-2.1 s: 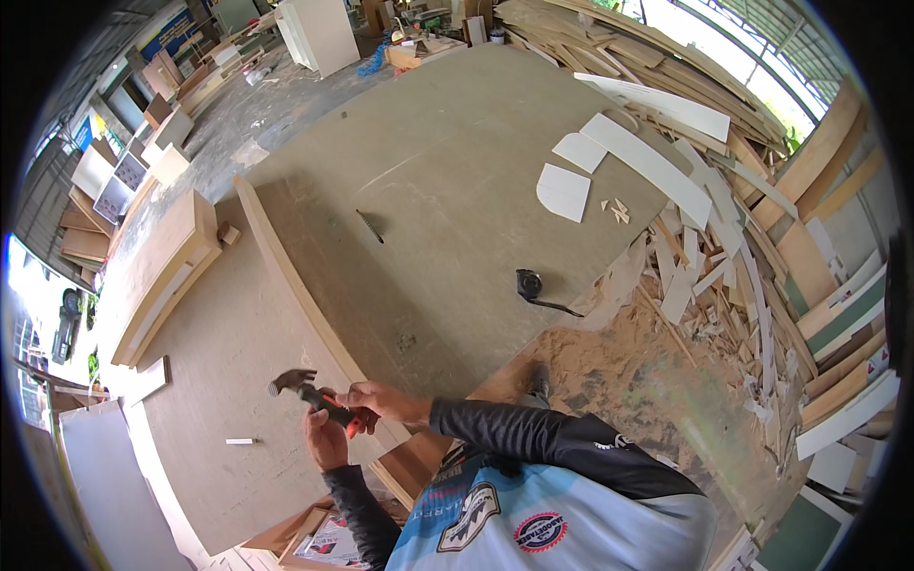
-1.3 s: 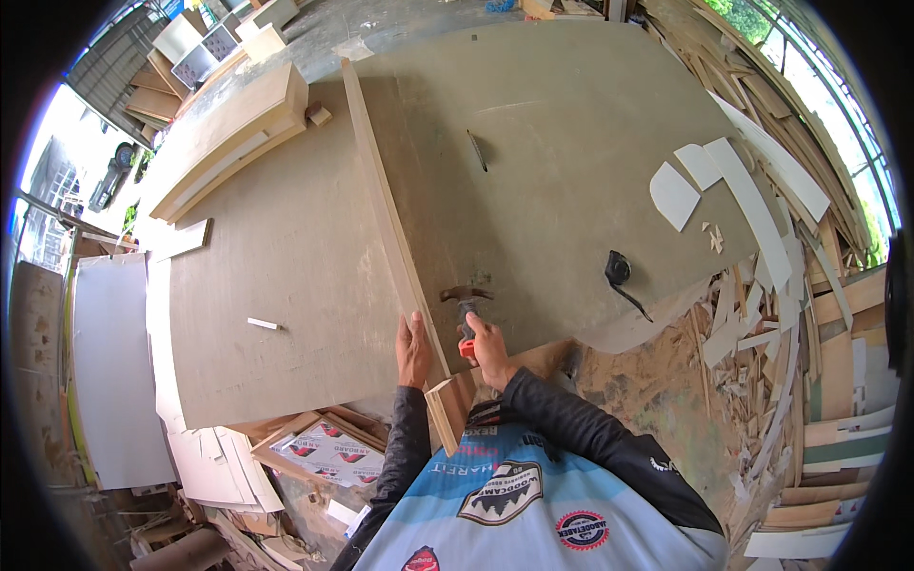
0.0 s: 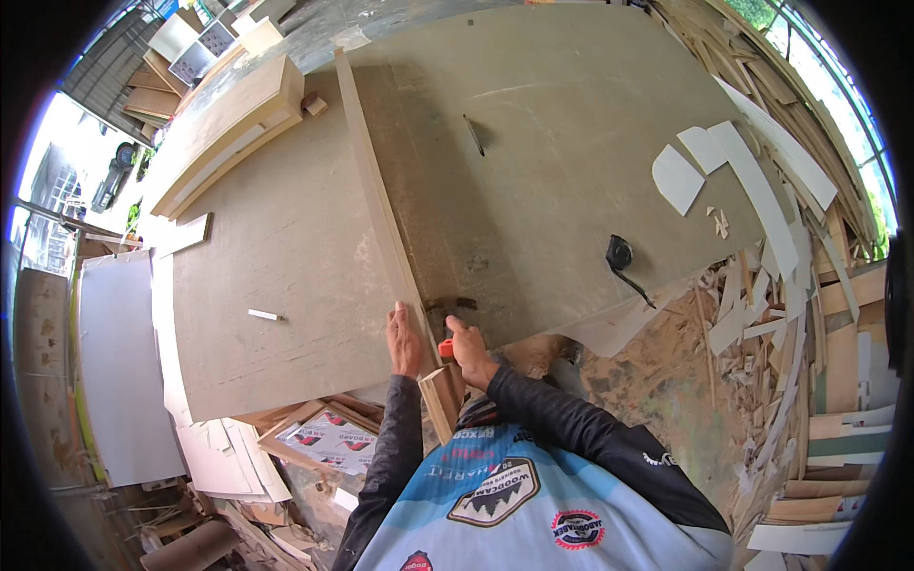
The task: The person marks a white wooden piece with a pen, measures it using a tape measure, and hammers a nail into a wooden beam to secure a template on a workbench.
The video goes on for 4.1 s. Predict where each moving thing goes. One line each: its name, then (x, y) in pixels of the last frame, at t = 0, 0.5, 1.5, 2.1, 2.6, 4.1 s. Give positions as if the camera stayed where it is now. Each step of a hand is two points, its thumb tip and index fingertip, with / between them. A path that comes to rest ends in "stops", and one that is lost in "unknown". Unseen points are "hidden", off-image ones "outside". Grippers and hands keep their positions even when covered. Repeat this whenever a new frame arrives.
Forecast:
claw hammer with red and black handle: (450, 323) (460, 301) (425, 257) (453, 220) (422, 205) (503, 279)
long wooden beam assembly: (390, 236) (382, 231) (388, 286) (405, 300) (400, 296) (391, 216)
left hand: (399, 304)/(413, 319) (422, 341)/(410, 320) (439, 456)/(419, 418) (458, 506)/(446, 475) (454, 509)/(443, 478) (433, 332)/(409, 312)
right hand: (449, 314)/(444, 337) (454, 294)/(451, 312) (426, 253)/(425, 282) (457, 211)/(443, 225) (420, 196)/(413, 214) (608, 277)/(610, 270)

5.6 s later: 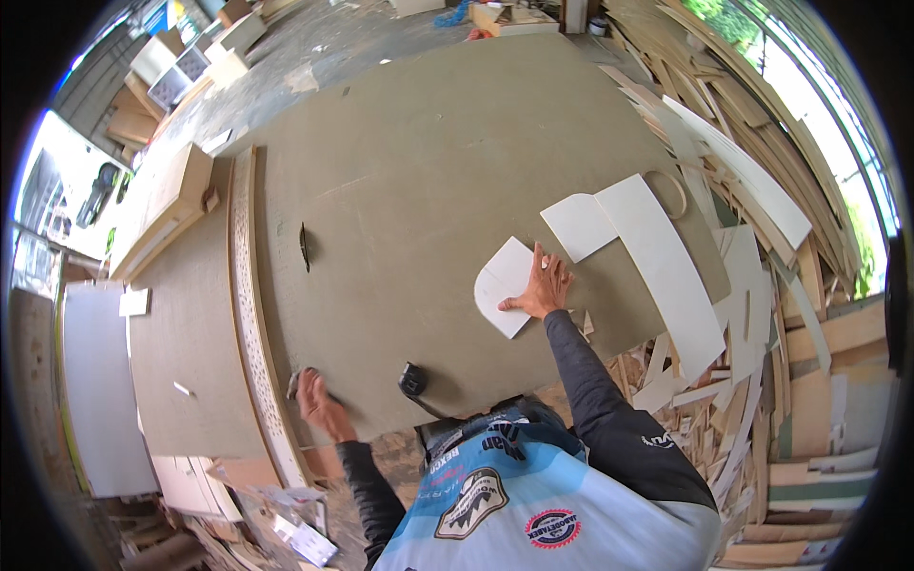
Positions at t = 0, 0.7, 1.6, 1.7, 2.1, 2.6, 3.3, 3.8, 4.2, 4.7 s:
small white piece with rounded corner: (507, 285) (510, 329) (507, 329) (507, 330) (508, 337) (510, 347) (502, 319) (463, 326) (458, 317) (483, 302)
small white piece with rounded corner: (577, 226) (577, 226) (577, 226) (577, 226) (577, 226) (577, 226) (576, 227) (565, 242) (523, 270) (499, 295)
left hand: (317, 380)/(305, 369) (465, 338)/(455, 321) (460, 345)/(453, 335) (460, 346)/(453, 338) (459, 348)/(455, 343) (463, 365)/(460, 352) (458, 343)/(455, 335) (427, 352)/(419, 337) (427, 345)/(416, 326) (485, 322)/(459, 295)
right hand: (503, 304)/(537, 249) (541, 333)/(538, 324) (548, 330)/(546, 327) (547, 332)/(546, 328) (549, 338)/(546, 333) (552, 350)/(542, 339) (586, 252)/(600, 237) (579, 255)/(591, 205) (547, 247)/(545, 238) (508, 285)/(508, 274)

